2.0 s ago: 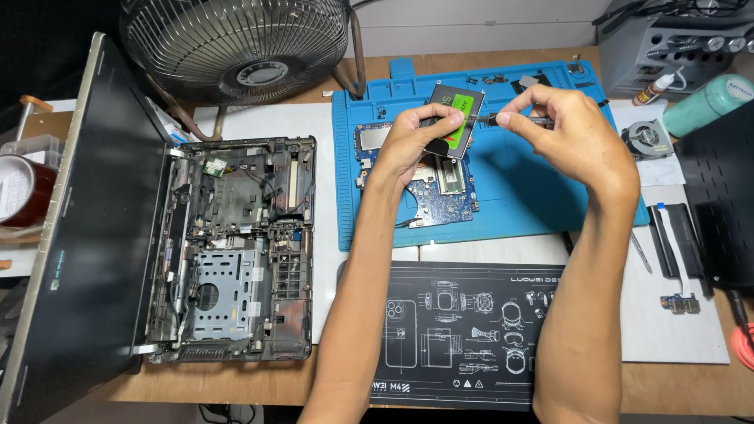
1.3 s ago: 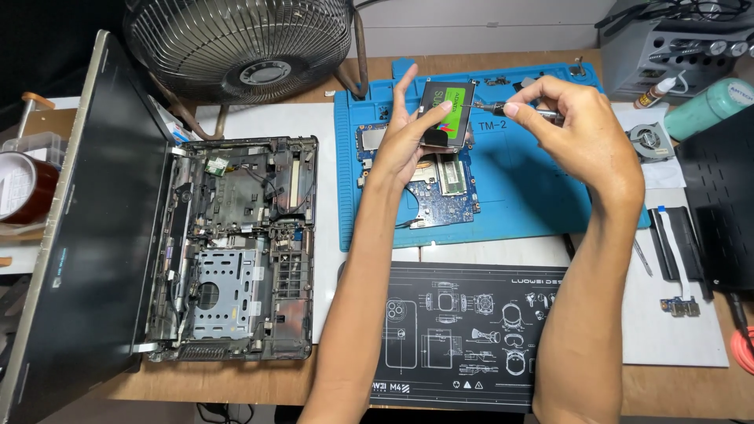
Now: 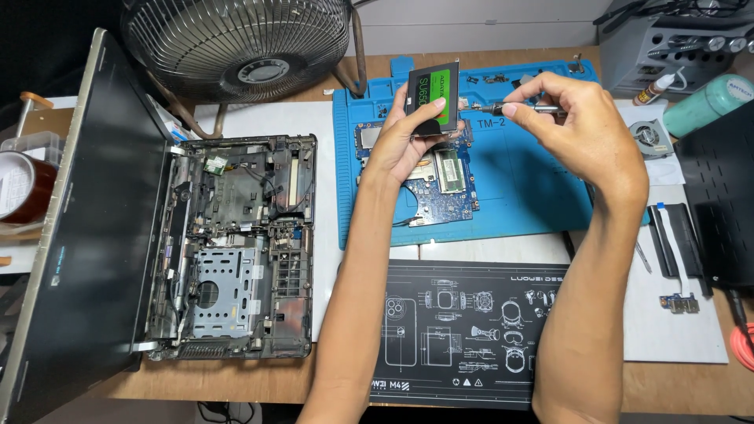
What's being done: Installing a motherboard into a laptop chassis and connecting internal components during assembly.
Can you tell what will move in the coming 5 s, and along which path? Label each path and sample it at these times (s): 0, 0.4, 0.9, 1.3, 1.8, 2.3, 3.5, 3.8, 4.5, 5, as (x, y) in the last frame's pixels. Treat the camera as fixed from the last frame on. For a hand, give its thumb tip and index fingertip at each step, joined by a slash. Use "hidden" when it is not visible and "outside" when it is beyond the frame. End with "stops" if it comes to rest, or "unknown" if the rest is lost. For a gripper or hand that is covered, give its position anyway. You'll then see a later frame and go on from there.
black SSD with green label: (432, 100) (430, 96) (430, 97) (431, 111) (432, 133) (434, 139) stops
left hand: (442, 103)/(427, 76) (442, 106)/(423, 74) (436, 100)/(425, 75) (438, 103)/(435, 89) (445, 111)/(459, 95) (448, 110)/(464, 103) (450, 112)/(468, 110) stops
right hand: (506, 107)/(507, 113) (503, 115)/(503, 119) (505, 109)/(507, 114) (513, 101)/(515, 106) (513, 101)/(516, 105) (513, 104)/(514, 107) (513, 110)/(513, 111) (511, 111)/(513, 110) (499, 128)/(513, 100) (503, 128)/(516, 103)

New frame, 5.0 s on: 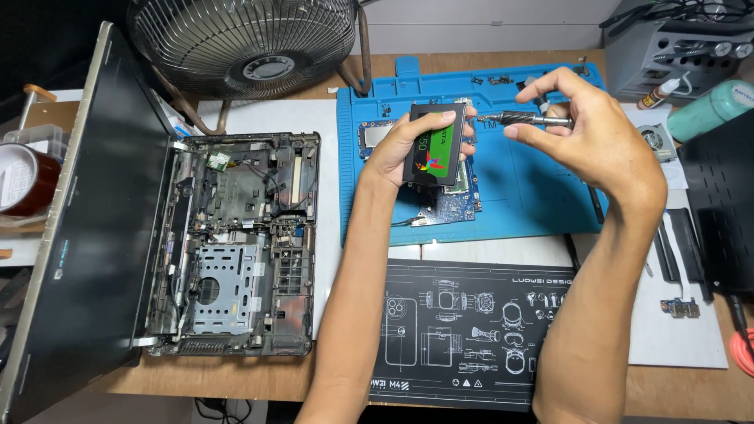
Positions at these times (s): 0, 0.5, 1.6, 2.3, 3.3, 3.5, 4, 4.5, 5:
right hand: (509, 131)/(521, 106) (505, 134)/(518, 108) (507, 126)/(522, 126) (507, 114)/(517, 129) (500, 132)/(521, 115) (509, 110)/(529, 144) (513, 108)/(527, 149) (509, 111)/(523, 147) (503, 123)/(523, 137)

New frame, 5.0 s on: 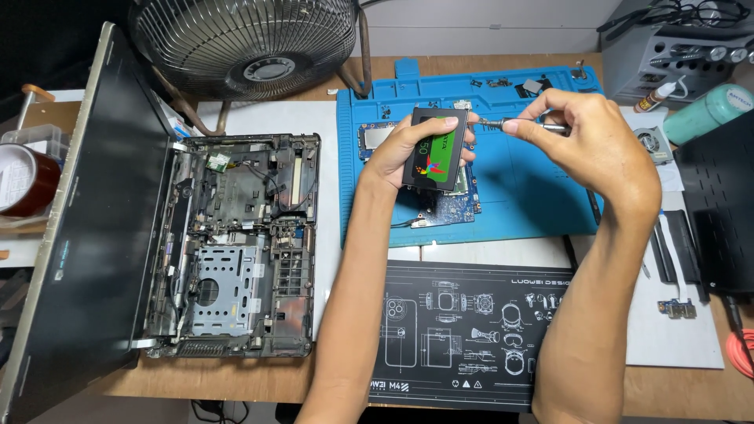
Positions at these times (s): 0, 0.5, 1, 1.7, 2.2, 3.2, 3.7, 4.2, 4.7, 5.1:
black SSD with green label: (435, 148) (435, 148) (438, 150) (436, 149) (436, 147) (437, 141) (430, 116) stops
black precision screwdriver: (525, 126) (524, 124) (528, 124) (526, 121) (524, 119) (527, 115) (528, 118) (518, 123) (511, 135) (509, 133)
left hand: (455, 121)/(476, 119) (456, 121)/(476, 119) (460, 124)/(479, 120) (457, 122)/(477, 118) (455, 119)/(477, 116) (449, 120)/(465, 115) (436, 93)/(451, 95) (431, 92)/(440, 89) stops
right hand: (505, 126)/(524, 140) (504, 136)/(520, 124) (508, 128)/(521, 133) (504, 126)/(521, 128) (504, 124)/(518, 124) (503, 119)/(519, 119) (503, 122)/(517, 122) (497, 130)/(512, 129) (487, 145)/(498, 144) (486, 145)/(495, 141)

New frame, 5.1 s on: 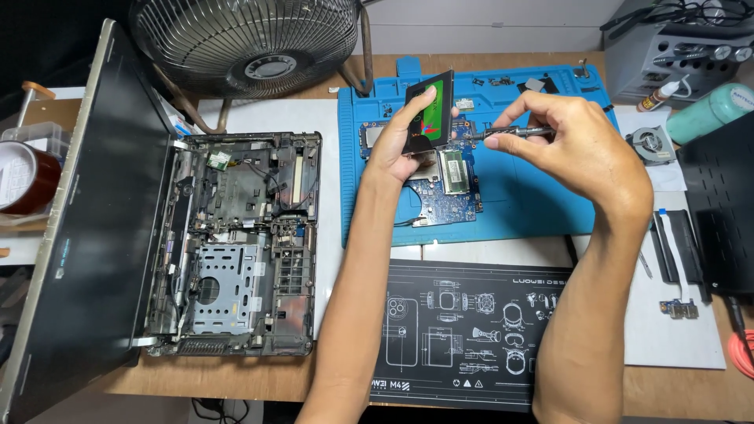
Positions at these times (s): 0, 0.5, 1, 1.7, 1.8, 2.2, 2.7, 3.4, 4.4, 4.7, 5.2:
black SSD with green label: (429, 113) (427, 112) (427, 115) (437, 117) (441, 116) (463, 122) (528, 116) (649, 142) (654, 151) stops
black precision screwdriver: (512, 132) (511, 132) (507, 134) (540, 155) (541, 155) (534, 157) (535, 157) (536, 158) (551, 146) (616, 114) (589, 121)
left hand: (434, 91)/(446, 89) (433, 90)/(446, 89) (436, 95)/(444, 92) (435, 94)/(435, 99) (435, 94)/(434, 102) (459, 108)/(454, 104) (509, 112)/(509, 107) (535, 132)/(541, 122) (514, 115)/(524, 114) (519, 118)/(532, 117) (523, 119)/(533, 119)
right hand: (488, 143)/(498, 140) (487, 146)/(501, 133) (486, 145)/(497, 141) (529, 160)/(551, 162) (534, 161)/(544, 158) (526, 159)/(544, 149) (504, 156)/(536, 111) (611, 170)/(684, 154) (543, 160)/(550, 148) (616, 141)/(621, 121) (611, 149)/(604, 124)

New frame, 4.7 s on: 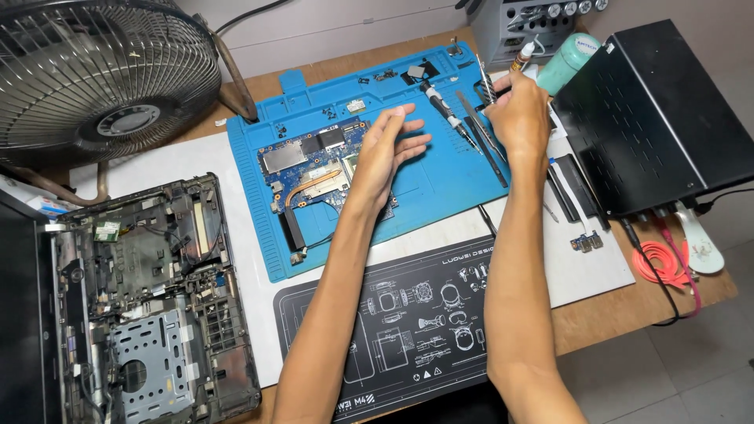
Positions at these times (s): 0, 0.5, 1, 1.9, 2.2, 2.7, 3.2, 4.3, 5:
black precision screwdriver: (487, 85) (469, 96) stops
blue laptop motherboard: (324, 183) (324, 183) (324, 183) (323, 185) (323, 186) (322, 180) (325, 178) (333, 97) (366, 104)
left hand: (399, 111)/(415, 106) (402, 112)/(415, 107) (397, 113)/(404, 104) (281, 128)/(270, 124) (286, 121)/(273, 118) (266, 118)/(258, 114) (257, 116)/(257, 111) (248, 91)/(332, 122) (317, 109)/(319, 82)
right hand: (498, 108)/(496, 89) (498, 115)/(485, 94) (442, 92)/(443, 83) (366, 128)/(373, 126) (366, 126)/(374, 125) (364, 121)/(372, 120) (367, 124)/(370, 121) (412, 56)/(435, 46) (452, 53)/(445, 29)

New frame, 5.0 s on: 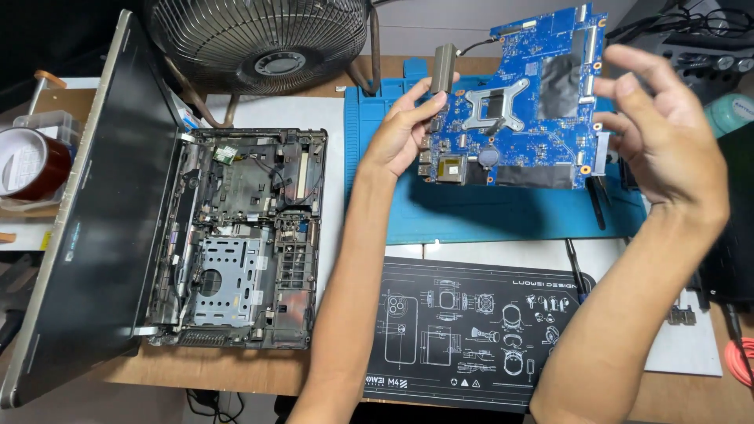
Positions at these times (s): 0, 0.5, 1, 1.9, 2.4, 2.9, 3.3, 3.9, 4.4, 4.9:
blue laptop motherboard: (518, 104) (528, 120) (520, 130) (481, 151) (380, 242) (350, 259) (367, 241) (490, 162) (613, 126) (673, 137)
open laptop chassis with screen: (177, 230) (177, 230) (177, 230) (177, 230) (177, 230) (177, 230) (181, 239) (178, 257) (292, 228) (416, 195)
left hand: (447, 99)/(455, 75) (450, 88)/(461, 78) (438, 78)/(446, 75) (398, 92)/(411, 100) (295, 230)/(303, 244) (135, 185)/(71, 172) (73, 198)/(76, 174) (49, 205)/(44, 205) (235, 148)/(221, 149) (381, 123)/(416, 100)
right hand: (619, 77)/(610, 53) (580, 92)/(577, 68) (570, 96)/(560, 82) (524, 100)/(522, 96) (379, 178)/(362, 166) (343, 204)/(332, 175) (363, 183)/(353, 180) (525, 105)/(508, 87) (665, 97)/(665, 66) (743, 114)/(737, 93)

